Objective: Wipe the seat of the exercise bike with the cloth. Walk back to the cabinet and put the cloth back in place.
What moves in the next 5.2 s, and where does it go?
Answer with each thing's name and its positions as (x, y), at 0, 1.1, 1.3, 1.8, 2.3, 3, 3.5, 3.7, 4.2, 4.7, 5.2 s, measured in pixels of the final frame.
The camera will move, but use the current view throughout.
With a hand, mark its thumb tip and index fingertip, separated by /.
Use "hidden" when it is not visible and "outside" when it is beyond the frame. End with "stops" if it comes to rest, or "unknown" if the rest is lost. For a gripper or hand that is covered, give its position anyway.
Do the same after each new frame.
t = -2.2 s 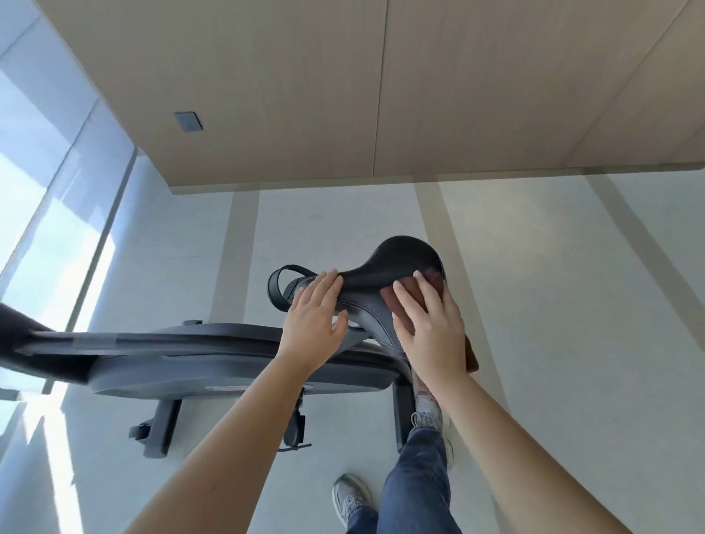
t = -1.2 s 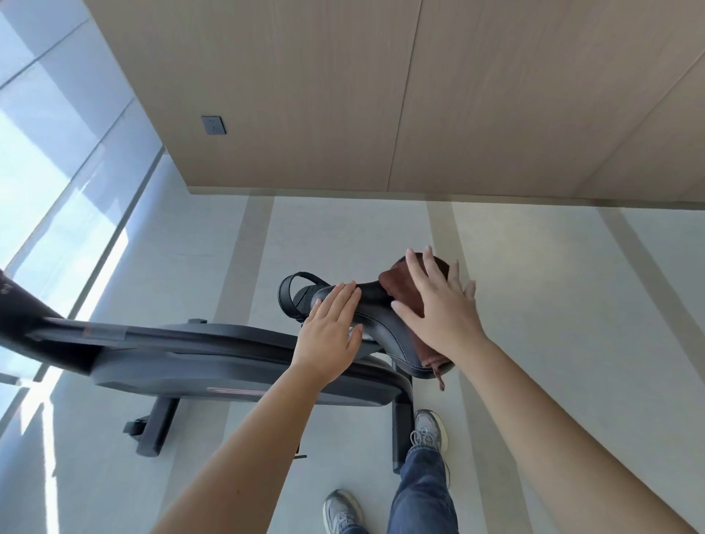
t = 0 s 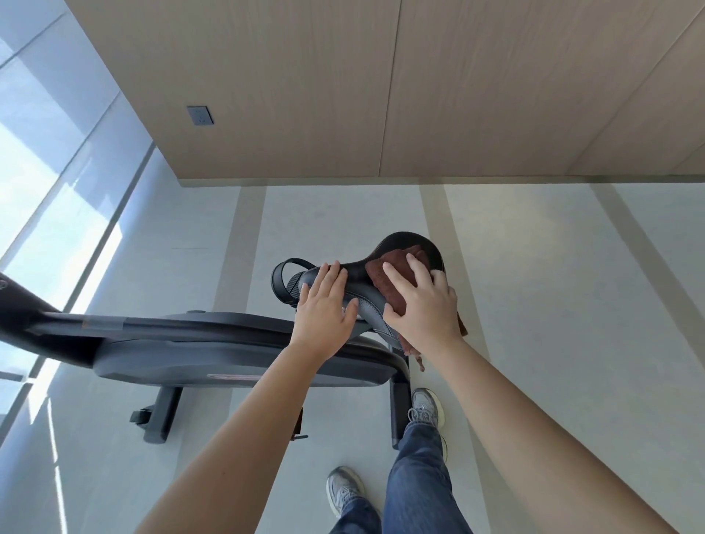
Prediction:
brown folded cloth: (411, 296) (615, 322) outside outside outside outside hidden hidden hidden hidden hidden
left hand: (354, 296)/(342, 265) (536, 309)/(541, 273) (634, 323)/(647, 286) outside outside outside outside unknown
right hand: (389, 302)/(388, 263) (598, 308)/(631, 261) outside outside outside outside unknown

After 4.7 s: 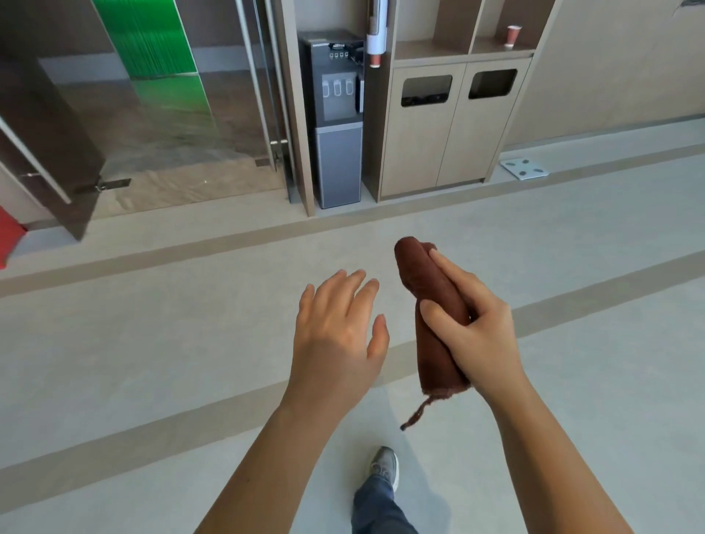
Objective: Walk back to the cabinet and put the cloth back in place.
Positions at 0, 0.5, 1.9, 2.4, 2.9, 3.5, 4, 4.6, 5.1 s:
brown folded cloth: (435, 315) (446, 153) (397, 18) outside outside outside outside outside outside
left hand: (375, 321)/(371, 291) (420, 160)/(413, 150) (382, 21)/(380, 16) outside outside outside outside stops
right hand: (421, 307)/(427, 251) (438, 155)/(443, 117) (393, 17)/outside outside outside outside outside outside outside

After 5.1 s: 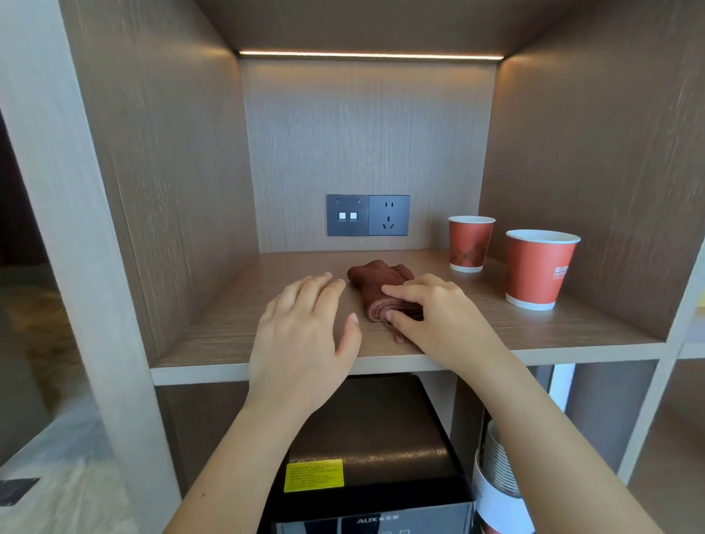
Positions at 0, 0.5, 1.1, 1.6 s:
brown folded cloth: (386, 290) (378, 291) (249, 299) (227, 298)
left hand: (351, 317)/(338, 291) (309, 323)/(298, 293) (205, 347)/(193, 309) (193, 352)/(191, 315)
right hand: (385, 308)/(378, 277) (380, 313)/(370, 281) (247, 325)/(237, 289) (226, 328)/(223, 281)

